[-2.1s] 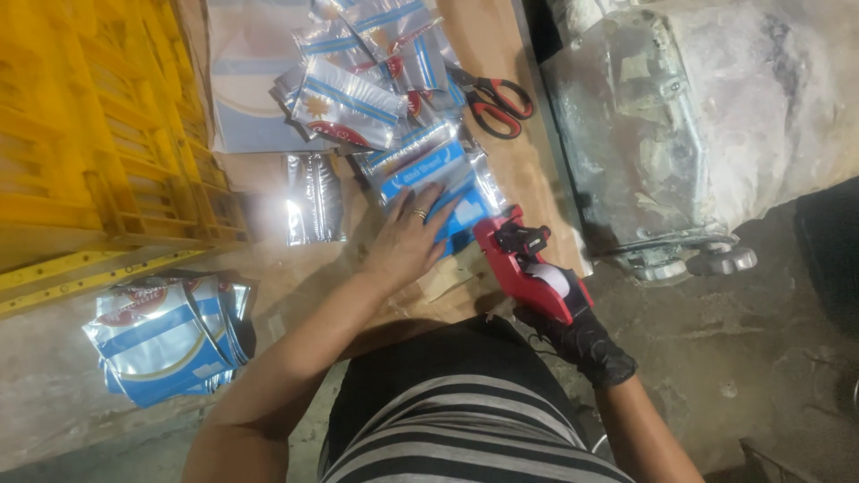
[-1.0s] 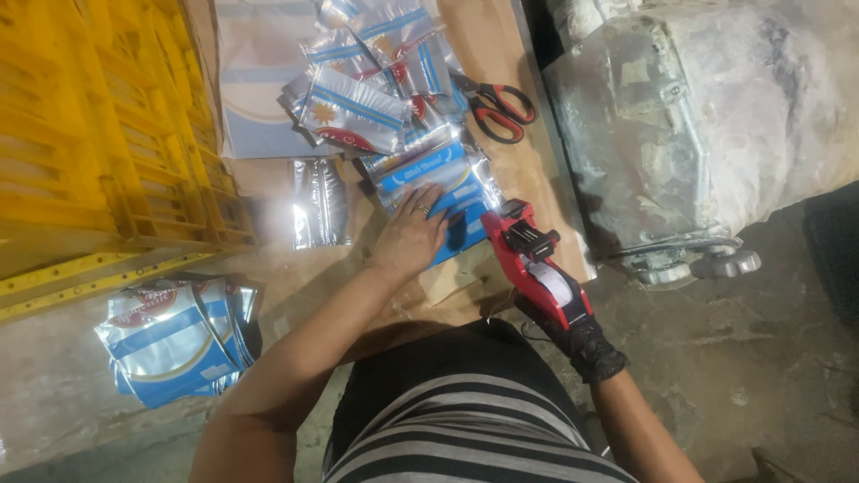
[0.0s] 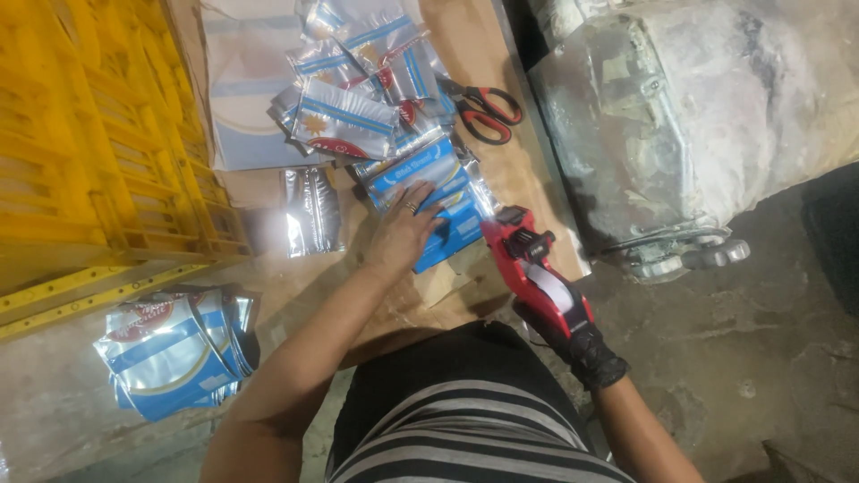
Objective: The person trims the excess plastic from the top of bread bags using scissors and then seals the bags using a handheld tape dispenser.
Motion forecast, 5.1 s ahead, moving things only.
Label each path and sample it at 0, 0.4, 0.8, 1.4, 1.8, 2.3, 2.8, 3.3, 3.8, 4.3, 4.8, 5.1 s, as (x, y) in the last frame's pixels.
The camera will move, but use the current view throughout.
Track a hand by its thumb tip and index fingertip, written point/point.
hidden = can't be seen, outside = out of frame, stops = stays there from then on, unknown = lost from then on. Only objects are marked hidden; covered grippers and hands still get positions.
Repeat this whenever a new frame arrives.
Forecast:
red handheld label gun: (532, 267) (536, 264) (532, 190) (523, 198) stops
bunch of blue and silver bread bags: (429, 201) (428, 201) (434, 204) (424, 219) (388, 237) (370, 302) (364, 282) (393, 283) (416, 287) (419, 282) (426, 268) (423, 269)
left hand: (440, 223)/(442, 203) (437, 216)/(440, 199) (436, 219)/(439, 204) (438, 287)/(434, 266) (387, 266)/(381, 248) (333, 332)/(353, 302) (315, 312)/(323, 298) (332, 296)/(333, 275) (360, 291)/(361, 262) (355, 293)/(358, 261) (372, 289)/(378, 266) (372, 286)/(379, 267)
right hand: (518, 304)/(526, 266) (536, 313)/(545, 272) (533, 236)/(557, 201) (468, 203)/(459, 187) (424, 252)/(415, 238) (435, 285)/(428, 209) (407, 272)/(402, 255) (449, 264)/(447, 236) (470, 264)/(465, 230) (483, 256)/(471, 230) (477, 253)/(466, 226) (473, 253)/(462, 223)

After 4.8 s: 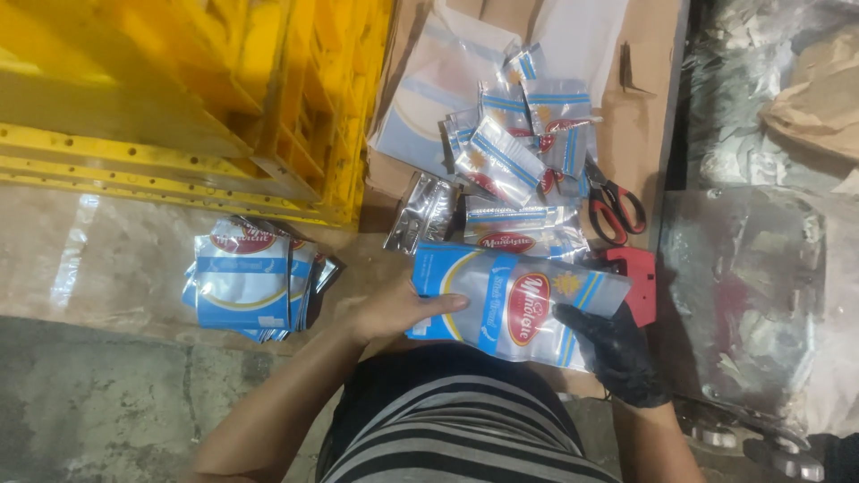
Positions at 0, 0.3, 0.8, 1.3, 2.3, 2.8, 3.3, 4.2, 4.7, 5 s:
red and black scissors: (611, 203) (611, 203) (611, 203) (611, 203) (578, 186) (584, 196) (636, 217) (518, 270) stops
bunch of blue and silver bread bags: (510, 306) (510, 306) (506, 314) (477, 273) (418, 170) (425, 163) (422, 147) (462, 188) stops
left hand: (458, 303)/(467, 283) (459, 300)/(469, 285) (460, 296)/(468, 258) (428, 269)/(420, 283) (381, 194)/(377, 179) (390, 194)/(379, 172) (390, 187)/(378, 163) (407, 212)/(410, 201) stops
right hand: (563, 315)/(562, 285) (566, 314)/(562, 282) (558, 318)/(555, 292) (539, 266)/(553, 236) (582, 197)/(567, 192) (594, 194)/(583, 191) (635, 237)/(636, 220) (528, 304)/(513, 276) (525, 304)/(500, 292) (528, 308)/(507, 285)

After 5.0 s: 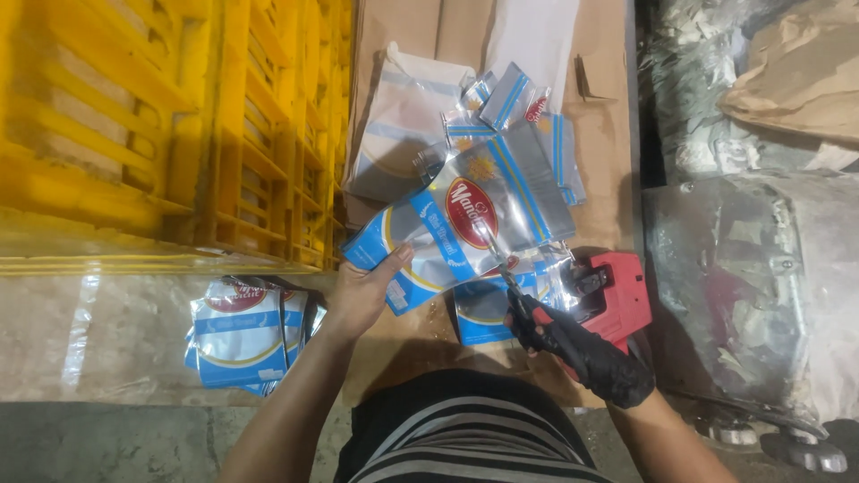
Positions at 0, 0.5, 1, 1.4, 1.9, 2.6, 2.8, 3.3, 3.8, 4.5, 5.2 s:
red and black scissors: (518, 295) (518, 295) (518, 297) (516, 298) (516, 302) (521, 308) (525, 306) (519, 308) (520, 305) (518, 306) (539, 315)
bunch of blue and silver bread bags: (455, 221) (454, 220) (453, 222) (460, 233) (465, 238) (469, 250) (471, 254) (471, 267) (472, 272) (469, 278) (484, 284)
left hand: (404, 252)/(410, 242) (401, 251)/(407, 241) (400, 252)/(406, 241) (406, 259)/(412, 248) (412, 262)/(417, 246) (416, 269)/(423, 250) (419, 270)/(426, 254) (421, 278)/(427, 266) (423, 283)/(430, 274) (423, 294)/(431, 275) (478, 275)/(512, 235)
right hand: (536, 328)/(513, 306) (543, 333)/(508, 311) (544, 323)/(510, 320) (530, 328)/(506, 312) (524, 334)/(505, 325) (529, 338)/(502, 318) (535, 341)/(508, 309) (530, 338)/(504, 315) (525, 330)/(500, 311) (524, 333)/(500, 313) (551, 335)/(532, 323)

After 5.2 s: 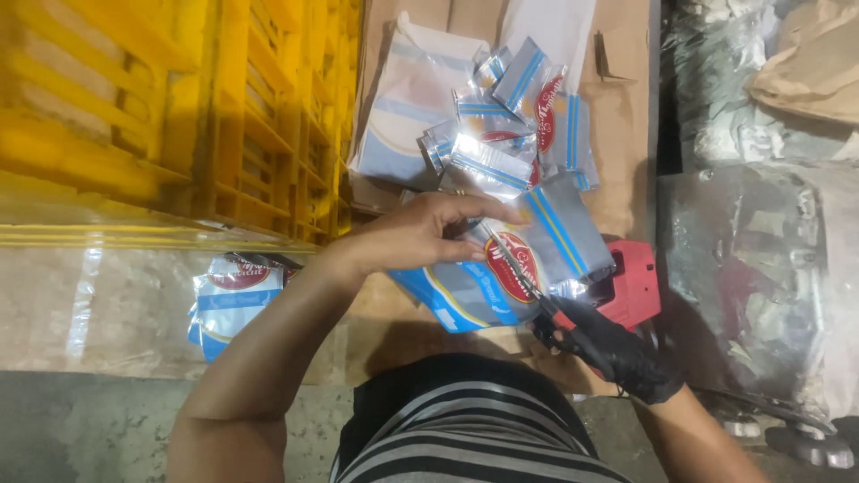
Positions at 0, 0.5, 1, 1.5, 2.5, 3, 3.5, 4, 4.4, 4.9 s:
red and black scissors: (544, 302) (549, 314) (551, 319) (552, 330) (526, 311) (522, 273) (535, 273) (484, 309) (484, 316) (579, 208)
bunch of blue and silver bread bags: (490, 268) (499, 285) (507, 293) (512, 305) (489, 327) (429, 280) (409, 259) (349, 315) (271, 292) (244, 303)
silver bag-top offcut with blue stripe: hidden hidden hidden hidden hidden hidden (428, 220) (401, 253) stops
left hand: (484, 259)/(520, 219) (487, 278)/(526, 227) (491, 290)/(526, 241) (493, 304)/(525, 256) (499, 322)/(534, 272) (446, 250)/(435, 177) (408, 271)/(389, 211) (322, 302)/(302, 265) (225, 264)/(187, 243) (397, 291)/(392, 261)
right hand: (555, 322)/(537, 310) (564, 341)/(559, 343) (561, 333)/(559, 309) (569, 353)/(577, 298) (559, 343)/(546, 291) (512, 305)/(512, 297) (520, 301)/(529, 288) (508, 316)/(500, 277) (509, 316)/(496, 277) (583, 212)/(585, 216)

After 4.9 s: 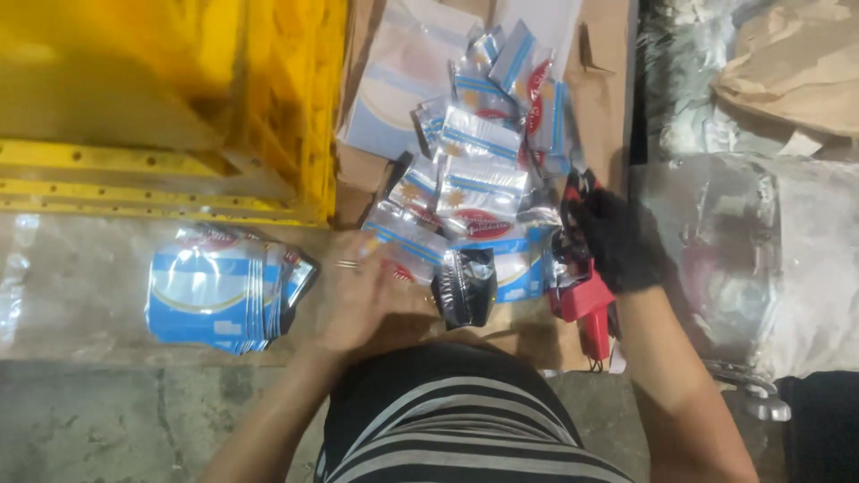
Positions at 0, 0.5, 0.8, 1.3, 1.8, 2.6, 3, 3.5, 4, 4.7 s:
red handheld label gun: (585, 295) (585, 295) (585, 295) (604, 262) (622, 275) (606, 316) (599, 315) (593, 332) (601, 323) (597, 324)
red and black scissors: (574, 201) (587, 156) (607, 144) stops
stack of blue and silver bread bags: (513, 262) (513, 262) (513, 262) (513, 262) (526, 239) (518, 228) (517, 224) (514, 225) (520, 224) (521, 233)
silver bag-top offcut with blue stripe: (481, 197) (461, 148) (453, 186) stops
shiny dark foil offcut: (466, 286) (466, 286) (465, 285) (465, 293) (481, 244) stops
left hand: (387, 273)/(385, 242) (438, 212)/(443, 166) (457, 270)/(469, 238) (464, 271)/(491, 246) (506, 252)/(535, 228) (520, 275)/(534, 235) (509, 256)/(542, 235) (518, 275)/(526, 241) (519, 274)/(522, 248) (528, 243)/(525, 245)
right hand: (570, 207)/(571, 211) (581, 177)/(598, 186) (547, 251)/(552, 242) (595, 313)/(634, 281) (599, 303)/(626, 295) (574, 350)/(595, 321) (568, 347)/(580, 319) (576, 377)/(581, 339) (573, 360)/(585, 331) (568, 359)/(580, 335)

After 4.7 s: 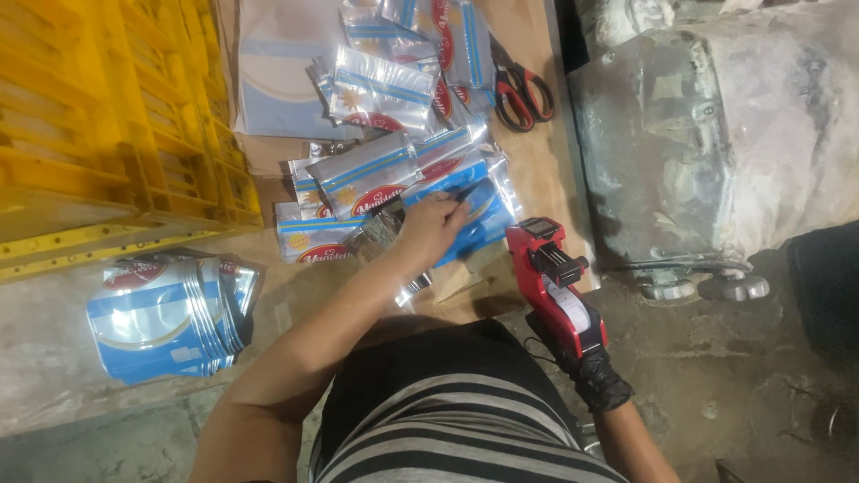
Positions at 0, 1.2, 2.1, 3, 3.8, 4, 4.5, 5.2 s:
red handheld label gun: (550, 279) (529, 264) (558, 269) (570, 282) (557, 266) (554, 267) (547, 269) (568, 278)
stack of blue and silver bread bags: (458, 201) (455, 191) (460, 195) (462, 188) (462, 196) (462, 195) (461, 193) (467, 184)
left hand: (468, 210)/(466, 212) (451, 234)/(478, 210) (469, 223)/(473, 211) (473, 244)/(478, 211) (471, 214)/(474, 208) (464, 215)/(482, 187) (456, 215)/(471, 200) (474, 233)/(477, 201)
right hand: (532, 317)/(539, 292) (521, 310)/(526, 271) (540, 308)/(547, 270) (551, 323)/(563, 284) (539, 306)/(542, 265) (535, 305)/(539, 267) (527, 305)/(528, 266) (548, 317)/(558, 279)

